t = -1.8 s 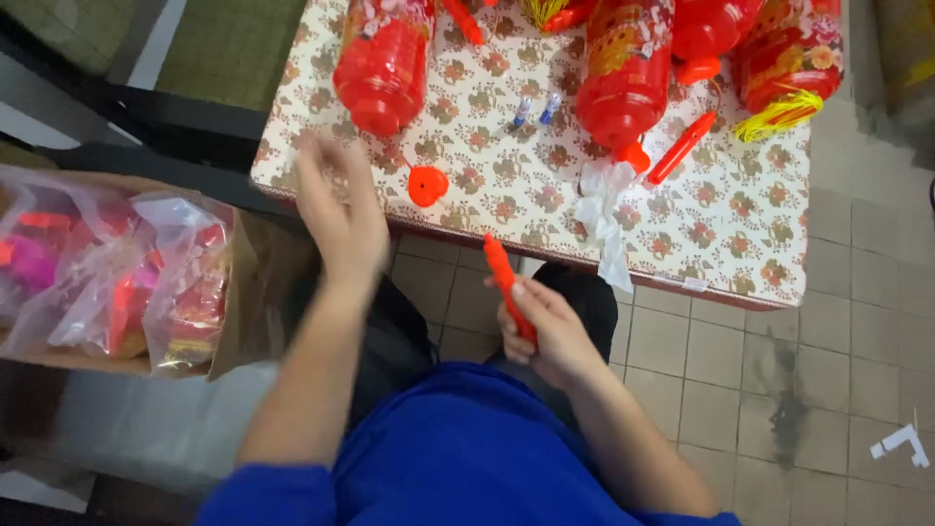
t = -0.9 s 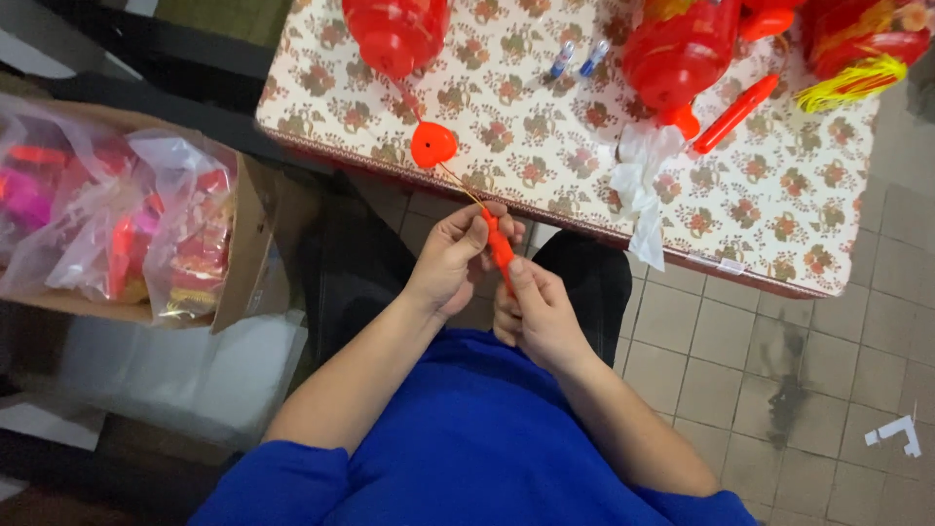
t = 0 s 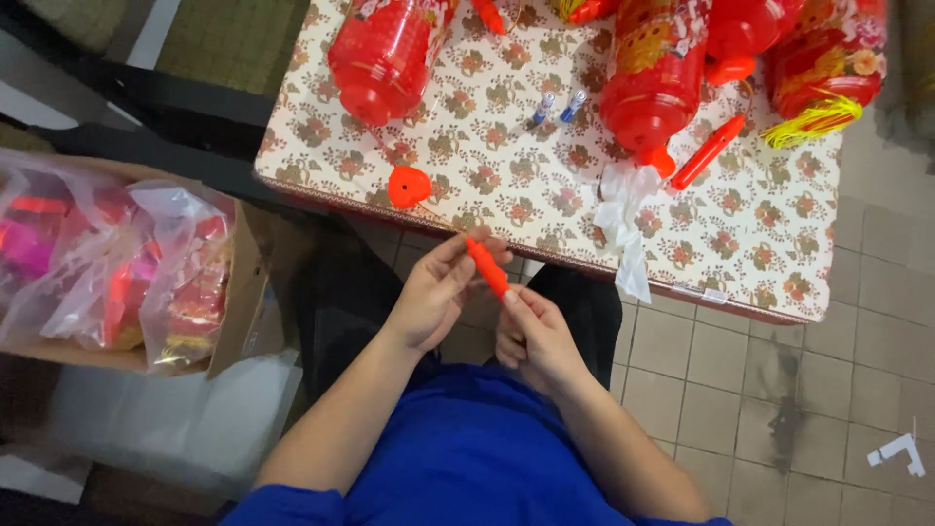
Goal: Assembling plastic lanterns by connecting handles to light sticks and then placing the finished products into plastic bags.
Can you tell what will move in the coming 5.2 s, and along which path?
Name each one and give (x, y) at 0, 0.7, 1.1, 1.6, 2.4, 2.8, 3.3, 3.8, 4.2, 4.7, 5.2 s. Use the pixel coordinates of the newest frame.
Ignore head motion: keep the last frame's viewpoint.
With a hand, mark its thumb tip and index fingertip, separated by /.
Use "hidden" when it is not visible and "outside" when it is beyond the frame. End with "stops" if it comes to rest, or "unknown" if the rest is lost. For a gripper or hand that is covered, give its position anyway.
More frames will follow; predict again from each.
orange-red plastic handle tube: (503, 289) (503, 295) (510, 297) (509, 295) (517, 283) (542, 274) (580, 244) (566, 267) (516, 290) (522, 286) (451, 265)
small orange-red conical handle cap: (475, 247) (481, 246) (487, 247) (481, 256) (487, 236) (484, 225) (507, 200) stops
orange-red heart-shaped piece on wire: (409, 187) (422, 178) (427, 180) (423, 189) (419, 181) (411, 181) (419, 174) stops
blue and white battery: (542, 110) (542, 110) (542, 110) (542, 110) (542, 110) (542, 110) (542, 110) (546, 108) (499, 254) hidden hidden
left hand: (473, 258)/(486, 228) (483, 255)/(492, 234) (485, 250)/(502, 233) (485, 261)/(501, 236) (508, 252)/(508, 227) (497, 230)/(492, 214) (512, 225)/(500, 216) (555, 121)/(560, 90) (519, 261)/(508, 233) (529, 302)/(515, 215) (461, 276)/(465, 254)
right hand: (507, 293)/(484, 290) (515, 289)/(485, 309) (523, 289)/(489, 302) (505, 305)/(505, 298) (535, 274)/(506, 274) (539, 279)/(537, 263) (581, 253)/(575, 233) (567, 282)/(567, 261) (508, 301)/(513, 276) (517, 301)/(522, 274) (511, 276)/(510, 254)

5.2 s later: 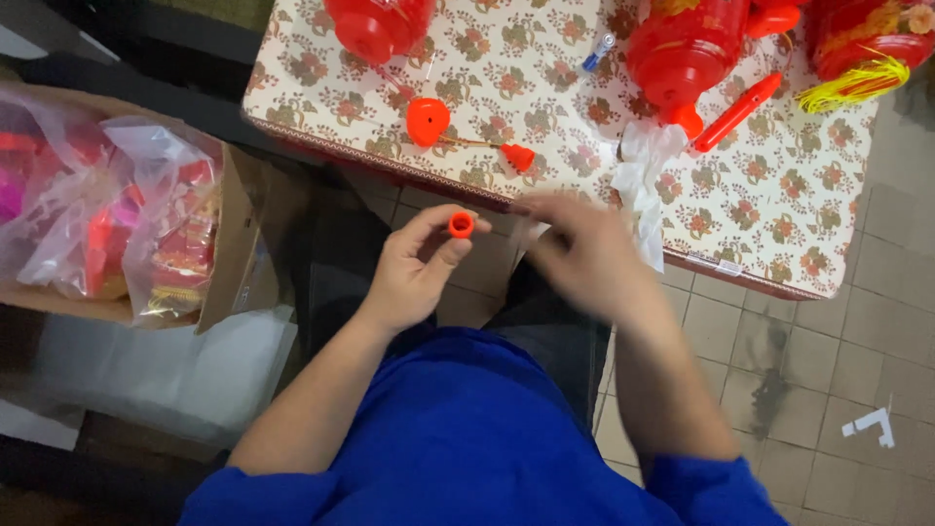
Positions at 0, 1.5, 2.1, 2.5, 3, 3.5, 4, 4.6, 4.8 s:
orange-red plastic handle tube: (460, 226) (464, 259) (509, 255) (534, 273) (508, 270) (495, 270) (505, 269) stops
small orange-red conical handle cap: (519, 156) (519, 156) (519, 156) (528, 162) (477, 200) (477, 216) stops
orange-red heart-shaped piece on wire: (427, 121) (427, 121) (427, 121) (427, 121) (427, 121) (422, 138) stops
blue and white battery: (599, 53) (480, 252) (524, 243) (545, 236) (498, 237) (482, 236) hidden hidden hidden
left hand: (470, 239)/(476, 214) (473, 269)/(477, 250) (514, 266)/(516, 244) (542, 169)/(532, 151) (471, 190)/(478, 182) (476, 220)/(480, 204) (482, 220)/(474, 210) (482, 221)/(484, 205) (482, 224)/(484, 205)
right hand: (524, 240)/(524, 217) (519, 242)/(521, 187) (492, 286)/(487, 258) (529, 289)/(518, 263) (512, 287)/(495, 263) (492, 288)/(482, 264) (498, 282)/(506, 250) stops

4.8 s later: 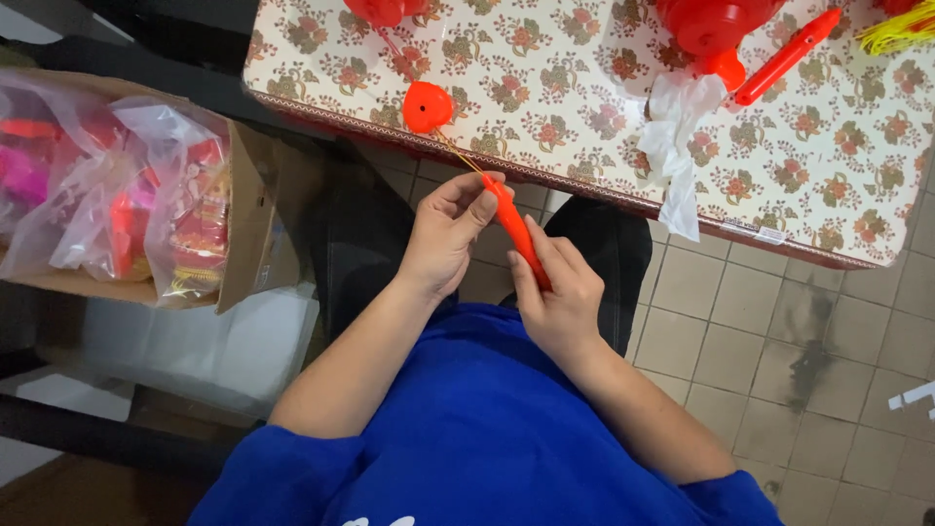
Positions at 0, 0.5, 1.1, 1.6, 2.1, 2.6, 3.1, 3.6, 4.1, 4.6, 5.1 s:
orange-red heart-shaped piece on wire: (427, 107) (427, 107) (445, 101) (440, 110) stops
left hand: (495, 193)/(497, 173) (489, 198)/(501, 178) (491, 198)/(508, 180) (488, 203)/(505, 187) (487, 205)/(504, 189) (492, 203)/(504, 183) (497, 212)/(502, 188) (500, 213)/(505, 189) (503, 213)/(504, 188) (502, 213)/(503, 190) (497, 207)/(509, 188)
right hand: (512, 253)/(524, 220) (518, 253)/(503, 247) (526, 246)/(497, 246) (537, 239)/(499, 262) (530, 244)/(503, 256) (531, 240)/(496, 255) (527, 244)/(491, 261) (509, 258)/(501, 250) (507, 254)/(505, 237) (508, 252)/(504, 234) (508, 253)/(488, 245)

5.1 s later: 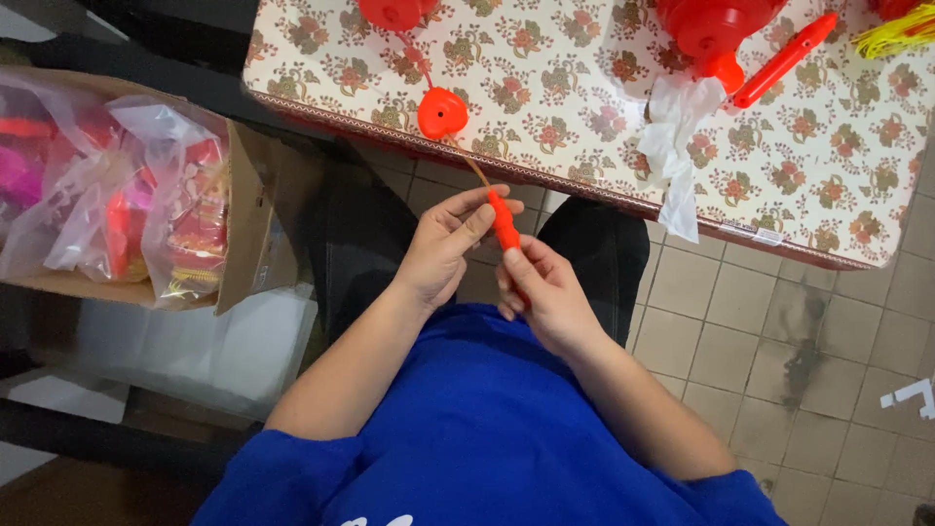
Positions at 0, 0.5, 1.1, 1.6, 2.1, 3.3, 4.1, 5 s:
orange-red plastic handle tube: (511, 250) (508, 256) (508, 266) (511, 272) (513, 269) (496, 286) (505, 299) (504, 298)
small orange-red conical handle cap: (497, 202) (491, 208) (496, 215) (500, 219) (500, 230) (475, 251) (477, 260) (476, 259)
orange-red heart-shaped piece on wire: (441, 114) (447, 112) (454, 117) (462, 122) (464, 129) (447, 147) (429, 164) (429, 163)
left hand: (497, 207)/(508, 189) (493, 213)/(503, 201) (495, 220)/(507, 206) (502, 221)/(517, 208) (414, 180)/(449, 183) (406, 155)/(445, 164) (412, 166)/(442, 151) (410, 165)/(440, 149)
right hand: (507, 253)/(488, 246) (509, 254)/(484, 254) (506, 258)/(482, 263) (505, 259)/(482, 262) (491, 279)/(490, 286) (479, 296)/(480, 307) (497, 279)/(478, 305) (496, 279)/(480, 308)

